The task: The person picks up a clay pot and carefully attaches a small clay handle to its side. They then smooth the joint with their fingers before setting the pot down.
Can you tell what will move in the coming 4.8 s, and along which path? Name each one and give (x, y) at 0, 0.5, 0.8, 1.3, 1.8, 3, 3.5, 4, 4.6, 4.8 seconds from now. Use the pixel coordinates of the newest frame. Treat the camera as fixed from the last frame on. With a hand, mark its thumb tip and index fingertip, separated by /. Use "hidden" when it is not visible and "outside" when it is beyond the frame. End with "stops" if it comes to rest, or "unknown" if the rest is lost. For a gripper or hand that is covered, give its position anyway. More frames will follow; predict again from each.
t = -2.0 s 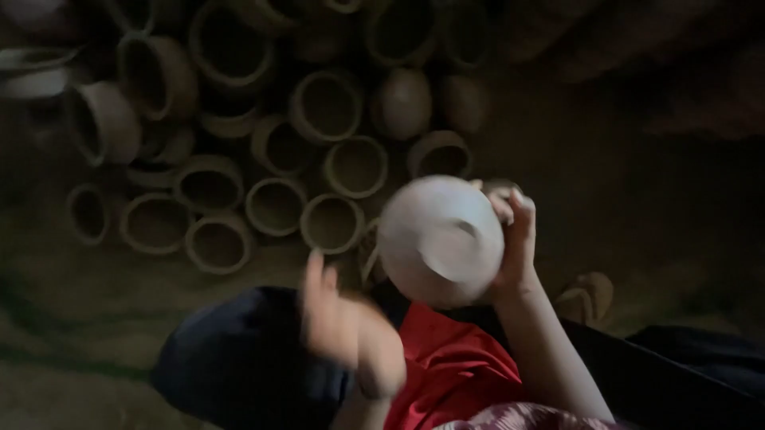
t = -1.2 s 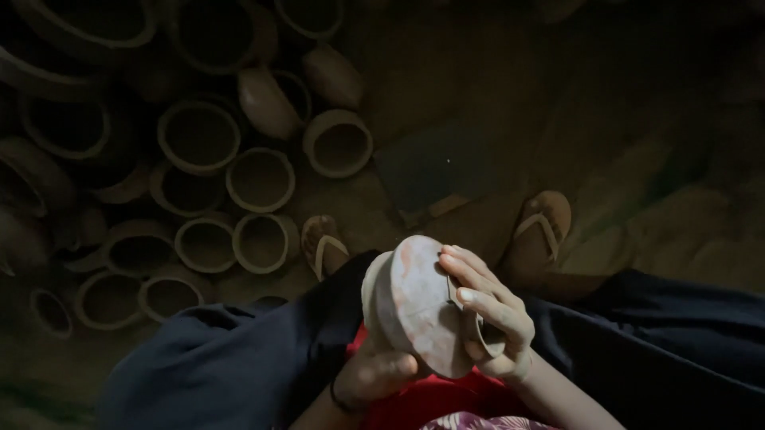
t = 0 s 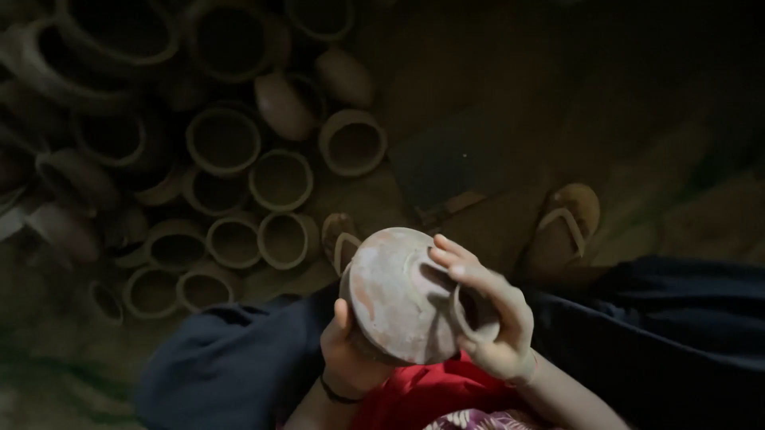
small clay pot: (400, 295) (409, 305) (411, 306) (423, 326) (450, 335) (432, 317) (456, 315) (418, 270) (451, 270) (442, 274)
small clay-colored ring: (476, 313) (481, 324) (484, 321) (477, 297) (436, 255) (504, 316) (454, 236) (497, 229) (452, 321) (453, 320)
left hand: (342, 302)/(393, 263) (382, 348)/(420, 294) (417, 369)/(429, 296) unknown
right hand: (459, 303)/(457, 245) (478, 352)/(446, 289) (490, 352)/(451, 288) (508, 312)/(446, 263) (456, 243)/(415, 238) (513, 349)/(493, 285) (472, 231)/(429, 238) (509, 247)/(481, 202) (425, 318)/(462, 274) (424, 315)/(454, 275)

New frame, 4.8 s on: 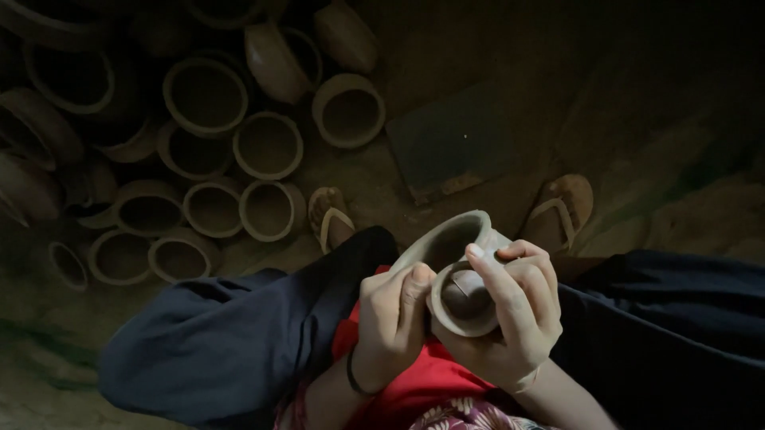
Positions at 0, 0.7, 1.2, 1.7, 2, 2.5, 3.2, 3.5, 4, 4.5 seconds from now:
small clay pot: (454, 251) (452, 248) (449, 244) (407, 210) (423, 229) (429, 236) (426, 235) (442, 242) (467, 262) (465, 258)
small clay-colored ring: (465, 300) (466, 296) (464, 290) (492, 301) (466, 294) (476, 299) (460, 299) (470, 309) (488, 315) (512, 323)
left hand: (419, 263)/(441, 291) (423, 263)/(445, 293) (420, 257)/(439, 285) (346, 211)/(370, 237) (390, 234)/(400, 250) (368, 220)/(391, 240) (363, 207)/(392, 230) (366, 205)/(389, 220) (403, 266)/(411, 283) (447, 261)/(434, 286)
right hand: (431, 293)/(472, 251) (428, 291)/(469, 251) (440, 284)/(462, 245) (461, 296)/(483, 250) (431, 310)/(472, 247) (452, 298)/(470, 248) (435, 296)/(465, 252) (442, 297)/(478, 264) (507, 205)/(486, 205) (525, 319)/(557, 271)

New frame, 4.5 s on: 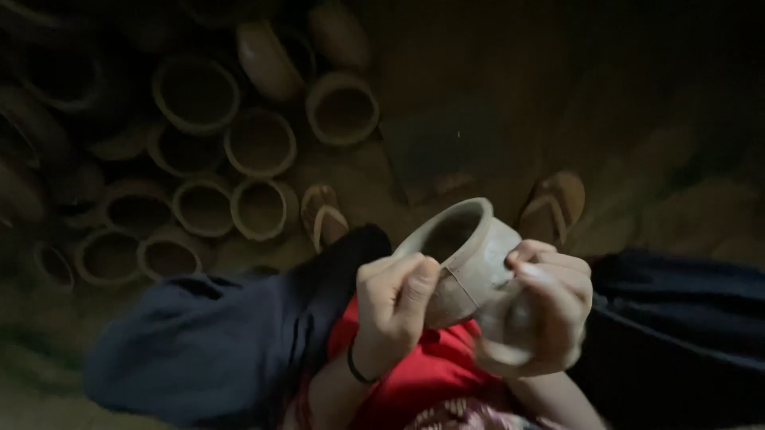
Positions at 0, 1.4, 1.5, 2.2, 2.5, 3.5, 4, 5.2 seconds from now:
small clay pot: (460, 259) (444, 250) (437, 246) (424, 241) (420, 237) (421, 232) (455, 249) (428, 245)
small clay-colored ring: (508, 325) (462, 305) (459, 301) (461, 313) (449, 291) (459, 312) (470, 303) (454, 283)
left hand: (441, 262)/(427, 288) (417, 259)/(427, 292) (416, 257)/(424, 289) (387, 240)/(391, 273) (404, 248)/(404, 278) (349, 198)/(376, 238) (390, 242)/(415, 276) (361, 267)/(420, 244)
right hand: (521, 321)/(553, 272) (435, 291)/(465, 257) (434, 294)/(463, 255) (427, 298)/(464, 263) (431, 292)/(455, 250) (444, 287)/(461, 268) (432, 290)/(479, 262) (422, 281)/(462, 245)

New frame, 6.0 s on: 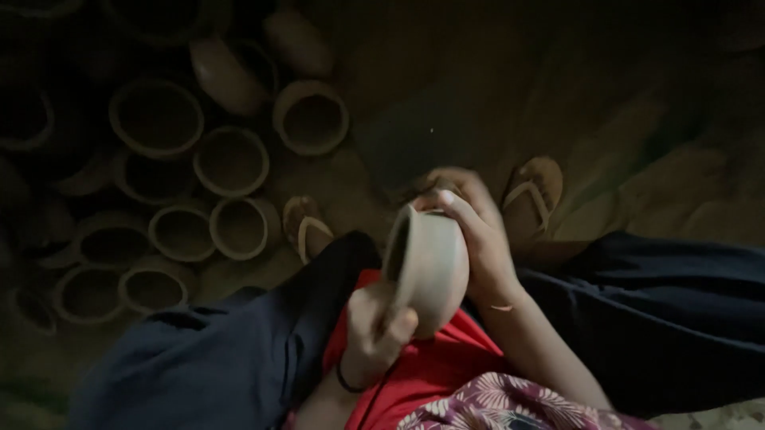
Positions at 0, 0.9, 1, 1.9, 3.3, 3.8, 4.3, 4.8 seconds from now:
small clay pot: (428, 270) (411, 261) (412, 264) (409, 246) (411, 254) (416, 271) (394, 259) (407, 265)
small clay-colored ring: hidden (457, 313) (461, 313) (439, 316) (443, 321) (468, 271) (452, 242) (457, 325)
left hand: (409, 314)/(397, 320) (405, 291)/(375, 258) (385, 287)/(383, 269) (382, 278)/(375, 251) (362, 270)/(397, 247) (418, 321)/(423, 299) (352, 252)/(382, 236) (374, 296)/(385, 280)
right hand: (439, 195)/(421, 192) (428, 330)/(454, 272) (432, 330)/(456, 270) (410, 310)/(444, 268) (413, 323)/(443, 277) (465, 275)/(471, 219) (433, 242)/(437, 198) (426, 322)/(462, 280)

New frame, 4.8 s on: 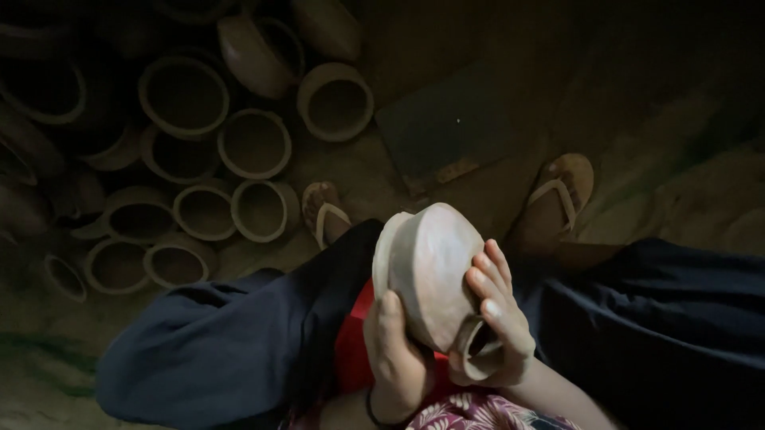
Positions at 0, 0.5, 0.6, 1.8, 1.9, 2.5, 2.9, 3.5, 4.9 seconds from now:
small clay pot: (428, 275) (414, 253) (420, 260) (417, 281) (422, 286) (423, 281) (420, 272) (419, 271) (399, 260)
small clay-colored ring: (483, 348) (442, 328) (446, 338) (496, 300) (501, 298) (526, 239) (465, 337) (465, 333) (557, 237)
left hand: (392, 303)/(403, 285) (382, 279)/(382, 249) (383, 273)/(383, 247) (357, 285)/(405, 262) (354, 286)/(407, 263) (358, 261)/(404, 253) (356, 269)/(398, 243) (353, 283)/(406, 256) (332, 266)/(390, 240)
right hand: (448, 340)/(490, 301) (424, 314)/(446, 269) (412, 335)/(440, 289) (492, 321)/(495, 251) (501, 325)/(499, 252) (505, 302)/(472, 222) (438, 390)/(468, 288) (459, 371)/(474, 269) (544, 243)/(549, 199)

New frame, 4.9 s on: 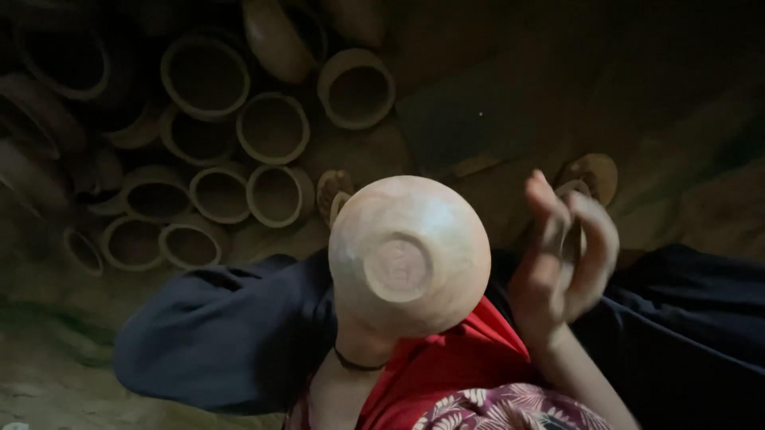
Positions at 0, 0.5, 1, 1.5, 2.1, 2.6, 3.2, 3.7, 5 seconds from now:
small clay pot: (409, 256) (425, 249) (417, 271) (414, 265) (417, 280) (415, 278) (433, 263) (459, 290) (434, 260)
small clay-colored ring: (571, 236) (431, 357) (488, 339) (471, 332) (479, 325) (475, 316) (445, 337) hidden (453, 319)
left hand: (342, 258)/(401, 235) (366, 286)/(408, 295) (333, 272)/(401, 244) (334, 260)/(398, 235) (346, 305)/(401, 266) (350, 291)/(409, 263) (365, 280)/(444, 250) (461, 328)/(453, 343) (425, 274)/(458, 274)
right hand: (558, 242)/(565, 199) (391, 381)/(404, 302) (508, 346)/(515, 247) (446, 357)/(482, 283) (466, 340)/(489, 264) (440, 331)/(456, 268) (430, 323)/(456, 286) (479, 228)/(463, 216) (430, 333)/(445, 271)

